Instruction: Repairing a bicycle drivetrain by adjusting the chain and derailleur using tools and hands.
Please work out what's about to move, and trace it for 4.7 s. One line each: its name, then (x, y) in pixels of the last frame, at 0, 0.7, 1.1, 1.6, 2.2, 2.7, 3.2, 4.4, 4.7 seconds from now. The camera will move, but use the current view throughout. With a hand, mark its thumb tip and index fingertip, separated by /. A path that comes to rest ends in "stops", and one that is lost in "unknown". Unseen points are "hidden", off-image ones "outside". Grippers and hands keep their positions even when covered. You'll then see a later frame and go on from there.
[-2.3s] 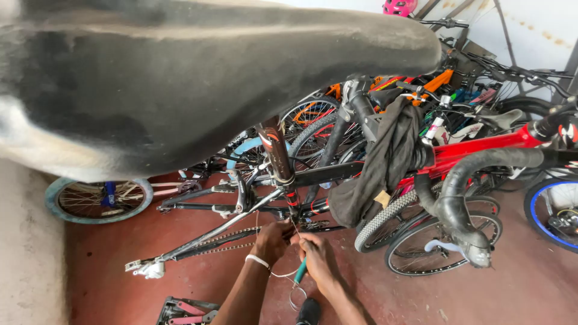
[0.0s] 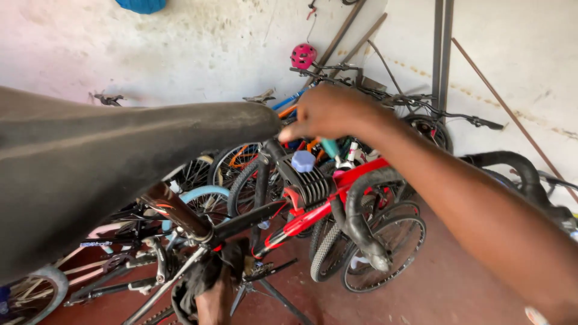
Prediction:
dark grey rag: hidden (219, 268) (224, 264) (228, 272) (232, 273) (238, 274) (236, 274) (251, 260) (258, 265)
teal T-handle hex wrench: (330, 147) (338, 159) (343, 166) (324, 176) (332, 192) (338, 186) (434, 200) (383, 194) (400, 209)
light blue clamp knob: (303, 161) (305, 159) (302, 155) (293, 153) (294, 171) (308, 151) (304, 140) stops
right hand: (285, 137)/(310, 140) (305, 169)/(290, 160) (307, 159)/(293, 159) (284, 163)/(275, 156) (287, 184)/(274, 179) (310, 151)/(288, 143) (411, 150)/(397, 152) (352, 184)/(365, 184) (354, 190)/(368, 189)

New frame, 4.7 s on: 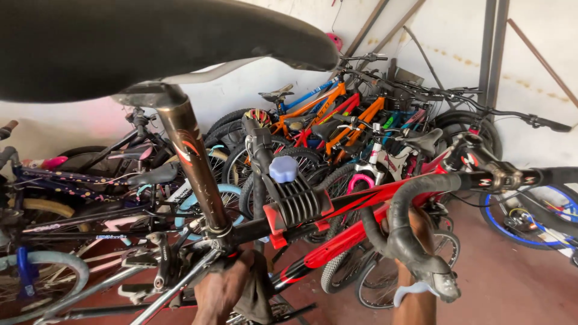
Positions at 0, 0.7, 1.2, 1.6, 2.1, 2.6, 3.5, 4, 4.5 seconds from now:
red and black road bike frame: (253, 231) (246, 218) (248, 225) (248, 228) (249, 227) (248, 224) (244, 224) (243, 225) (249, 222)
dark grey rag: (253, 289) (239, 273) (243, 282) (247, 287) (252, 287) stops
teal T-handle hex wrench: (425, 243) (468, 277) (402, 236) (335, 193) (314, 202) (320, 198) (311, 205) (318, 209) hidden
light blue clamp knob: (284, 169) (284, 169) (265, 181) (270, 180) (270, 178) (277, 180) (272, 173) (275, 170) (275, 168)
left hand: (250, 253)/(241, 267) (238, 240)/(238, 249) (253, 238)/(240, 239) (251, 242)/(241, 244) (254, 239)/(247, 243) (251, 238)/(244, 245) (255, 238)/(248, 248) (255, 239)/(245, 246) (252, 245)/(246, 252)
right hand: (369, 214)/(386, 216) (493, 248)/(486, 246) (288, 161)/(263, 144) (281, 166)/(288, 160) (270, 182)/(266, 163) (272, 166)/(289, 167) (261, 171)/(296, 176) (259, 173)/(297, 157) (263, 176)/(297, 171)

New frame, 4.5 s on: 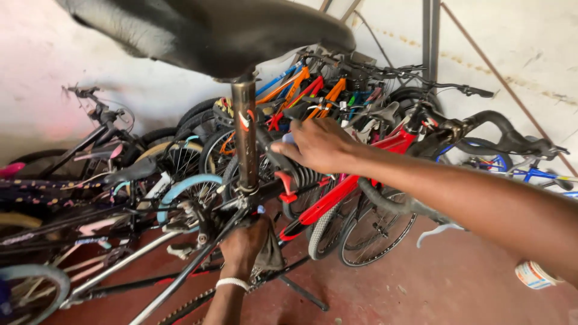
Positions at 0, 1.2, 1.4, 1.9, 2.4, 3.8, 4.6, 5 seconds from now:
dark grey rag: (268, 248) (267, 252) (268, 252) (248, 306) outside outside (306, 202) (404, 168)
teal T-handle hex wrench: hidden (313, 165) (310, 158) (305, 284) outside (296, 293) (348, 219) (424, 169)
thin steel shift cable: hidden hidden hidden hidden (235, 308) (264, 321) (270, 308) (275, 300)
right hand: (277, 149)/(304, 143) (277, 139)/(299, 133) (281, 140)/(304, 145) (276, 236)/(278, 255) outside (281, 265)/(290, 266) (326, 175)/(338, 160) (441, 141)/(443, 134)

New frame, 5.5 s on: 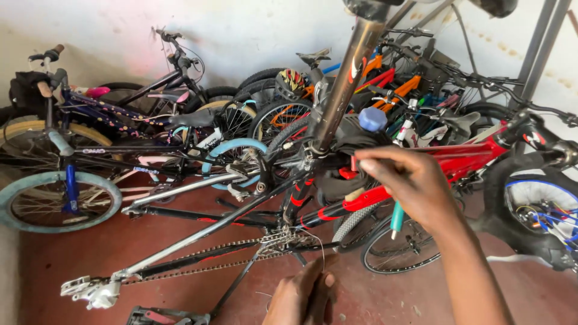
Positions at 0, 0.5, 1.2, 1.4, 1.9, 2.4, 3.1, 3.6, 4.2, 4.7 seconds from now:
dark grey rag: (345, 162) (345, 162) (345, 162) (345, 162) (345, 162) (345, 162) (284, 312) (234, 282) (249, 252) (269, 286)
teal T-handle hex wrench: (397, 217) (327, 284) (321, 287) (325, 278) (320, 266) (338, 273) (328, 275) (320, 277) (353, 273) (345, 292)
thin steel shift cable: (321, 246) (294, 238) (287, 234) (292, 228) (290, 221) (312, 227) (307, 276) (303, 316) hidden hidden
left hand: (328, 281)/(337, 264) (305, 301)/(301, 293) (275, 235)/(279, 226) (272, 230)/(276, 222) (269, 232)/(275, 225) (279, 259)/(284, 236) (278, 293)/(294, 261) (250, 257)/(254, 248) (265, 246)/(269, 230) (266, 251)/(273, 264)
right hand: (370, 170)/(362, 165) (302, 247)/(295, 255) (302, 246)/(287, 246) (308, 235)/(294, 235) (307, 226)/(293, 223) (334, 234)/(335, 234) (315, 303)/(310, 293) (312, 271)/(316, 255) (356, 264)/(354, 260) (345, 288)/(346, 287)

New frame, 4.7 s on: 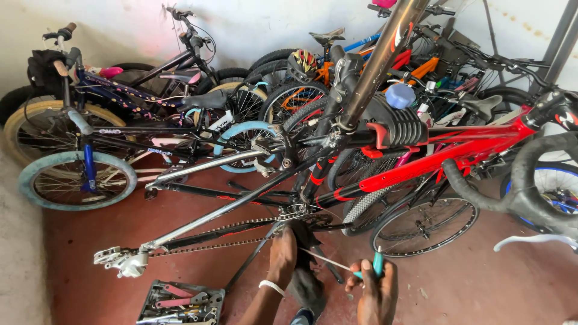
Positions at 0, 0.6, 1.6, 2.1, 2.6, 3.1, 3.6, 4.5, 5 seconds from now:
dark grey rag: (304, 257) (321, 228) (326, 231) (316, 225) (327, 245) (323, 233) (325, 242) (334, 222) (302, 222)
teal T-handle hex wrench: (368, 269) (379, 257) (376, 221) (370, 210) (373, 203) (374, 214) (354, 208) (387, 226) (361, 243)
left hand: (288, 230)/(294, 243) (337, 249)/(324, 237) (341, 236)/(337, 238) (299, 220)/(297, 215) (314, 222)/(305, 219) (323, 219)/(307, 215) (321, 218)/(311, 219) (341, 235)/(335, 228) (298, 222)/(297, 213)
right hand: (369, 265)/(368, 265) (383, 249)/(381, 248) (375, 215)/(373, 215) (370, 207)/(366, 205) (363, 202)/(366, 198) (358, 215)/(353, 211) (353, 210)/(345, 208) (374, 226)/(367, 224) (353, 244)/(352, 235)

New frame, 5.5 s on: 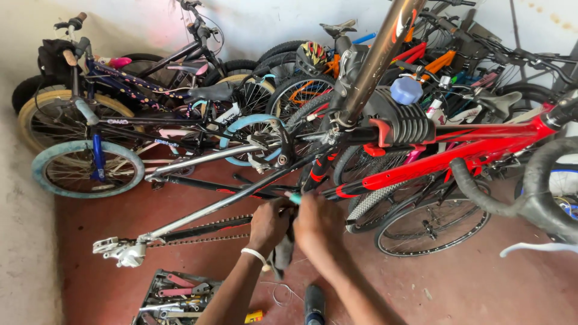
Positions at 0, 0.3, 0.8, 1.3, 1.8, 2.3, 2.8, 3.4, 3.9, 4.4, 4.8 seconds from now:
dark grey rag: (282, 248) (276, 251) (276, 218) (288, 217) (289, 242) (238, 245) (307, 256) (294, 235) (257, 227) (272, 247) (266, 244)
teal T-handle hex wrench: (294, 198) (337, 204) (249, 226) (291, 237) (316, 275) (322, 274) (334, 250) (319, 278) (317, 282) (305, 290) (326, 292)
thin steel shift cable: (341, 188) (341, 188) (341, 188) (341, 188) (341, 188) (343, 234) (336, 211) (347, 236) (341, 231) (340, 235) (345, 231)
left hand: (287, 215)/(287, 207) (286, 215)/(290, 207) (270, 218)/(273, 214) (292, 220)/(290, 207) (294, 211)/(294, 204) (292, 209)/(295, 208) (302, 238)/(302, 226) (304, 212)/(300, 202) (250, 194)/(251, 201) (286, 215)/(290, 203) (276, 213)/(273, 201)
right hand: (307, 211)/(310, 209) (324, 207)/(324, 215) (266, 236)/(272, 221) (296, 251)/(299, 240) (311, 278)/(315, 277) (314, 275)/(319, 273) (327, 255)/(324, 240) (311, 274)/(308, 278) (308, 279)/(308, 285) (297, 287)/(297, 295) (314, 292)/(316, 295)

